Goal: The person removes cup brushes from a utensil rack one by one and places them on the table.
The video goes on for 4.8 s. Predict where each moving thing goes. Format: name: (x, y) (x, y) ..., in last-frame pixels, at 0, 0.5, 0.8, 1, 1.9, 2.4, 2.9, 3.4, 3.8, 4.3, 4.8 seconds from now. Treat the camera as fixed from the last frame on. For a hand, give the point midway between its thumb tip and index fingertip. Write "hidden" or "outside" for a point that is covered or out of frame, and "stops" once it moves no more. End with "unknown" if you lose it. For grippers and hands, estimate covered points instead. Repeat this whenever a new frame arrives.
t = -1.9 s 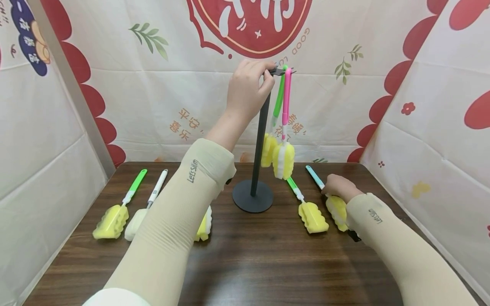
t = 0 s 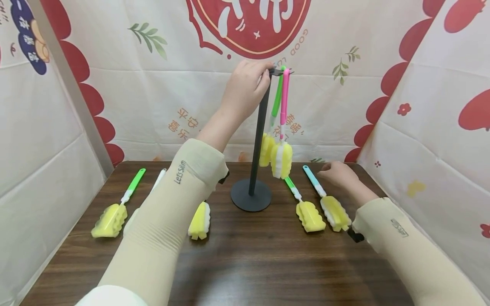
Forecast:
pink-handled sponge cup brush: (283, 129) (283, 129) (283, 129) (283, 129) (283, 129) (283, 129) (277, 136) (275, 136) (278, 136) stops
left hand: (280, 69) (288, 71) (289, 74) (288, 74) (277, 70) (276, 70) stops
right hand: (328, 173) (318, 159) (313, 151) (309, 149) (298, 147) (291, 149) (281, 152) (278, 157) (282, 157) stops

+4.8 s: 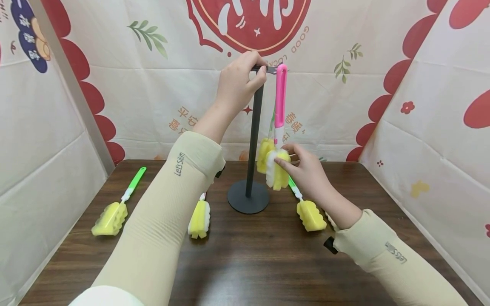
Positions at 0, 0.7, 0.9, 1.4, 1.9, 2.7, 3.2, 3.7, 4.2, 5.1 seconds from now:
pink-handled sponge cup brush: (279, 132) (298, 144) (302, 152) (315, 160) (335, 169) (346, 182) (344, 191) (341, 192) (345, 194) (347, 196)
right hand: (286, 155) (307, 169) (315, 172) (333, 177) (351, 179) (362, 190) (359, 195) (359, 195) (360, 195) (356, 188)

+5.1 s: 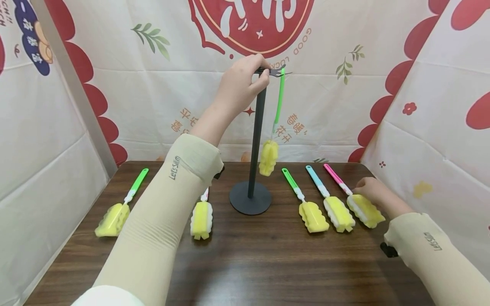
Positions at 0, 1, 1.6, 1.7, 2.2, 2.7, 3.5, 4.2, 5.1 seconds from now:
green-handled sponge cup brush: (276, 125) (276, 125) (276, 125) (276, 125) (276, 125) (276, 125) (268, 129) (267, 129) (273, 126)
left hand: (277, 71) (281, 69) (288, 74) (289, 74) (286, 72) (277, 71) (275, 70) stops
right hand: (360, 189) (322, 168) (302, 162) (299, 161) (291, 158) (279, 156) (268, 151) (271, 153) (274, 150)

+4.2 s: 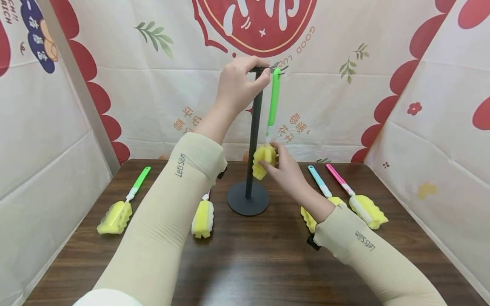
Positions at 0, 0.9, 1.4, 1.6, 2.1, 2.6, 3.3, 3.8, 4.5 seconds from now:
green-handled sponge cup brush: (269, 128) (276, 125) (282, 127) (286, 128) (300, 134) (321, 141) (348, 154) (363, 154) (376, 164)
right hand: (273, 152) (276, 150) (282, 152) (288, 153) (303, 159) (326, 167) (360, 172) (377, 174) (394, 180)

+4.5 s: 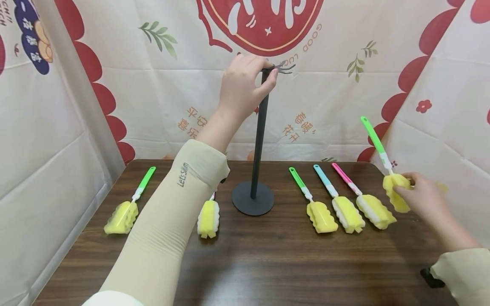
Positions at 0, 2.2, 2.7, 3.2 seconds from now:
green-handled sponge cup brush: (387, 165) hidden hidden (387, 195)

